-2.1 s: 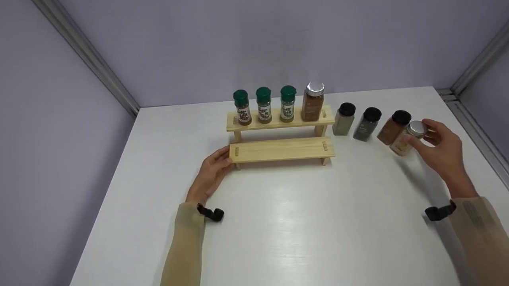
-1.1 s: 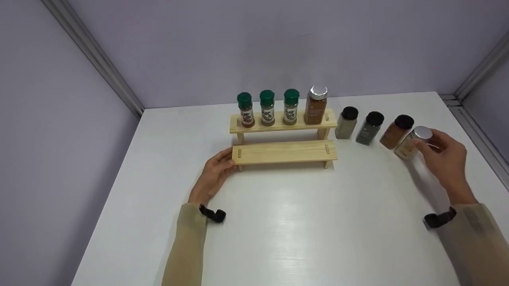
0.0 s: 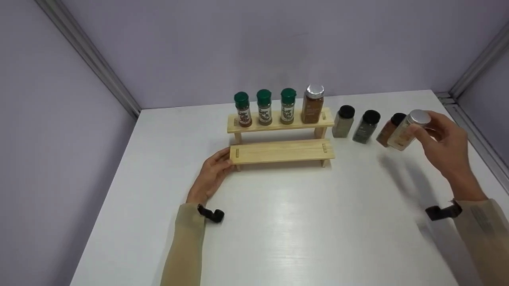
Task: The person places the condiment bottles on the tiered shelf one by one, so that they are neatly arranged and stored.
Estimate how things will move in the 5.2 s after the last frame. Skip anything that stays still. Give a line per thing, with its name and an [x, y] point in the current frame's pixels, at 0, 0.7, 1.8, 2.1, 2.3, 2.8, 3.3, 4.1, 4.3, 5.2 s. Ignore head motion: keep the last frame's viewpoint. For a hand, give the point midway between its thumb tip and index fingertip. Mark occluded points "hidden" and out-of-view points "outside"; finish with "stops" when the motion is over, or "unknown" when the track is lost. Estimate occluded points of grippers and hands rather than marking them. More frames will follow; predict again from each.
silver-capped bottle of pale spice: [407, 130] [373, 118] [307, 110] [285, 112] [271, 120] [256, 127] [250, 137] [247, 143] stops
right hand: [412, 119] [378, 106] [306, 98] [283, 104] [269, 111] [253, 118] [248, 128] [245, 134] [244, 134] [296, 121]

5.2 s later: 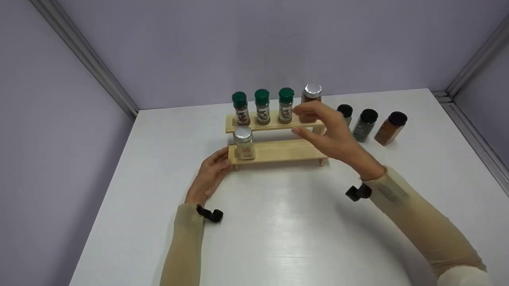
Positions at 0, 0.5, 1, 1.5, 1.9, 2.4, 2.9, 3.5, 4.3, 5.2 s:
black-capped bottle of reddish-brown spice: [391, 129] [391, 129] [391, 129] [391, 129] [390, 128] [390, 128] [395, 124] [398, 121] [360, 122] [313, 120]
right hand: [294, 120] [350, 107] [384, 104] [394, 111] [391, 118] [392, 118] [397, 114] [402, 108] [363, 109] [314, 107]

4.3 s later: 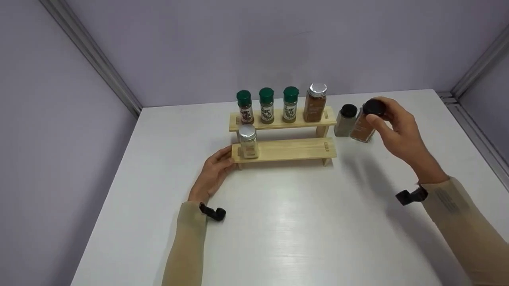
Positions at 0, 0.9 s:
black-capped bottle of reddish-brown spice: [367, 122] [320, 118]
right hand: [368, 108] [319, 107]

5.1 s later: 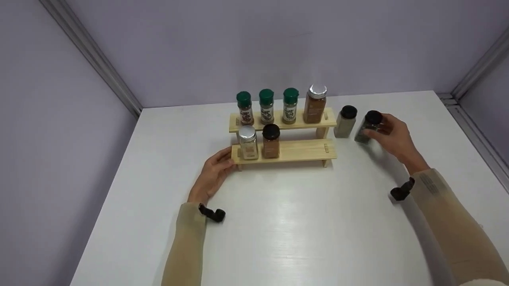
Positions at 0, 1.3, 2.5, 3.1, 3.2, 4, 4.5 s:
black-capped bottle of dark green herbs: [368, 128] [370, 121] [321, 126] [302, 136] [301, 137] [294, 141] [295, 140]
right hand: [368, 122] [368, 118] [319, 124] [302, 133] [300, 135] [294, 138] [304, 131]

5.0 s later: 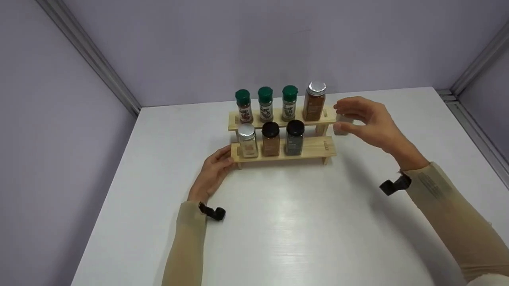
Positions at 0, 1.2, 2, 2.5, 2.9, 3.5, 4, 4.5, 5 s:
black-capped bottle of grey-beige powder: [343, 123] [343, 123] [345, 119] [346, 120] [354, 119] [362, 119] [358, 117] [341, 120] [327, 127]
right hand: [334, 116] [347, 110] [343, 115] [346, 116] [353, 115] [360, 114] [357, 114] [341, 118] [326, 124]

